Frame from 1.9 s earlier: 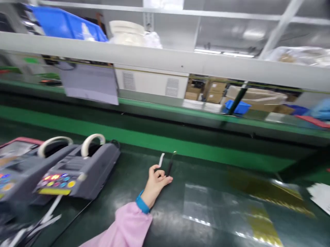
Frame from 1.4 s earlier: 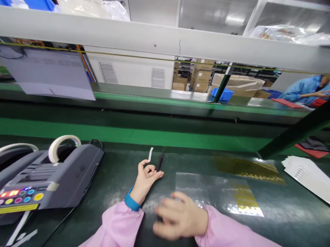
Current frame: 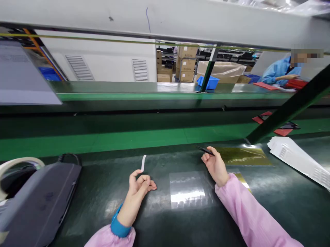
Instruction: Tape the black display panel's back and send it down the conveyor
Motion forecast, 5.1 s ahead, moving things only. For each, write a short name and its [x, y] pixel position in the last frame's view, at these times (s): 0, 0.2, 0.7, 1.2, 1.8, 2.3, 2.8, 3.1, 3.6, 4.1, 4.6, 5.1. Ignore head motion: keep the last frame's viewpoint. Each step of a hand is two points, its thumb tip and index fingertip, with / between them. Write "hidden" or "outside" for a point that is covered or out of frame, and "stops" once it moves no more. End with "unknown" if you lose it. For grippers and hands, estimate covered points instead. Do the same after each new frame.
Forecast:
black tweezers: [207, 152] [206, 151] [207, 153] [207, 153] [205, 153] [205, 153] [202, 154] [215, 146] [207, 137] [199, 129] [191, 120] [124, 166]
white tape strip: [143, 163] [143, 163] [146, 165] [145, 166] [147, 166] [148, 167] [149, 168] [148, 166] [148, 163] [151, 162] [125, 165] [79, 186]
black display panel: [283, 123] [283, 123] [283, 123] [283, 123] [283, 123] [283, 123] [283, 123] [283, 123] [245, 121] [243, 122] [208, 136] [137, 165]
red bubble wrap sheet: [276, 124] [276, 124] [276, 124] [276, 124] [276, 124] [276, 124] [276, 124] [276, 124] [239, 122] [238, 123] [170, 122] [81, 172]
left hand: [150, 179]/[142, 172] [149, 178]/[142, 173] [148, 180]/[144, 176] [148, 180]/[144, 176] [148, 180]/[146, 177] [148, 180]/[146, 177] [148, 180]/[146, 178] [147, 177]/[146, 176] [147, 173]/[146, 172] [149, 173]/[148, 171] [152, 183]/[132, 165] [131, 181]/[104, 174]
right hand: [211, 148]/[208, 150] [210, 148]/[207, 150] [210, 150]/[209, 152] [210, 150]/[208, 152] [209, 150]/[207, 152] [209, 150]/[207, 153] [206, 151]/[205, 153] [211, 149]/[207, 146] [242, 132]/[238, 134] [230, 122]/[229, 128] [184, 127]/[186, 129] [115, 177]/[116, 183]

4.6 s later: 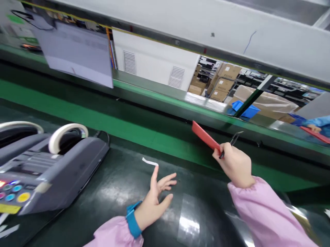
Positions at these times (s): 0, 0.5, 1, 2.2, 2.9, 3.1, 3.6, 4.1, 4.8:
black tweezers: [230, 144] [157, 166] [218, 204] [194, 232] [191, 239] stops
white tape strip: [150, 162] [110, 164] [113, 154] [170, 173] [176, 181] [176, 180] [178, 181] [181, 187] [188, 199]
black display panel: [242, 169] [168, 169] [169, 177] [171, 189] stops
red bubble wrap sheet: [207, 138] [133, 155] [140, 151] [164, 154] stops
small yellow tape piece: hidden [170, 147] [218, 176] [166, 226] [164, 227] [165, 228] [165, 228] [165, 229] [163, 215]
left hand: [169, 193]/[155, 165] [154, 183]/[128, 161] [146, 169]/[138, 155] [156, 205]/[168, 180] [155, 209]/[167, 182] [155, 209]/[167, 182] [155, 209]/[168, 183] [156, 212]/[169, 186] [158, 220]/[175, 195]
right hand: [219, 148]/[221, 152] [146, 173]/[144, 179] [198, 209]/[206, 221] [190, 228]/[191, 232] [188, 237]/[189, 243] [188, 239]/[189, 240] stops

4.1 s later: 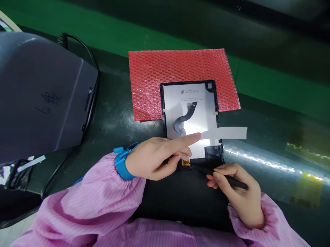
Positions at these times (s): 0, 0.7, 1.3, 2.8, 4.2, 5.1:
black tweezers: [221, 177] [220, 175] [232, 174] [190, 114] [241, 119] [243, 93]
white tape strip: [225, 133] [235, 151] [241, 162] [143, 151] [176, 155] [245, 160]
black display panel: [191, 124] [191, 124] [191, 124] [191, 124] [191, 129] [252, 104]
red bubble wrap sheet: [183, 78] [183, 78] [183, 78] [183, 78] [183, 78] [181, 138]
small yellow tape piece: [186, 162] [187, 162] hidden [180, 171] [183, 170] [278, 186]
left hand: [176, 156]/[206, 135] [179, 163]/[213, 146] [179, 162]/[214, 152] [162, 132]/[174, 135] [167, 140]/[178, 140] [160, 122]/[172, 103]
right hand: [212, 175]/[215, 177] [213, 175]/[215, 177] [223, 168]/[224, 172] [175, 131]/[195, 128] [212, 120]/[232, 121] [323, 84]/outside

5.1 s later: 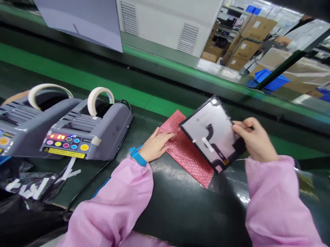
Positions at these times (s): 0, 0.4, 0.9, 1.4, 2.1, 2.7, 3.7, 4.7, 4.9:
black tweezers: [213, 131] [212, 125] [204, 130] [234, 142] [286, 162] [303, 198] [296, 213] [302, 214] [306, 213]
white tape strip: [208, 145] [183, 148] [178, 160] [185, 124] [235, 105] stops
black display panel: [214, 134] [185, 143] [181, 151] [196, 118] [234, 107] stops
red bubble wrap sheet: [186, 149] [183, 148] [182, 155] [195, 121] [235, 109] stops
small yellow tape piece: [226, 162] [202, 160] [187, 173] [190, 141] [233, 116] stops
left hand: [170, 146]/[177, 135] [148, 134]/[151, 116] [165, 139]/[166, 126] [163, 135]/[162, 123] [172, 141]/[174, 132] [190, 123]/[188, 116] [209, 178]/[220, 174] [222, 192]/[233, 184] [226, 194]/[237, 184]
right hand: [233, 127]/[247, 129] [193, 135]/[205, 130] [189, 140]/[199, 135] [207, 112]/[216, 113] [283, 155]/[270, 149] outside/[303, 190] [282, 200]/[277, 201] [288, 199]/[281, 203] [292, 198]/[284, 202]

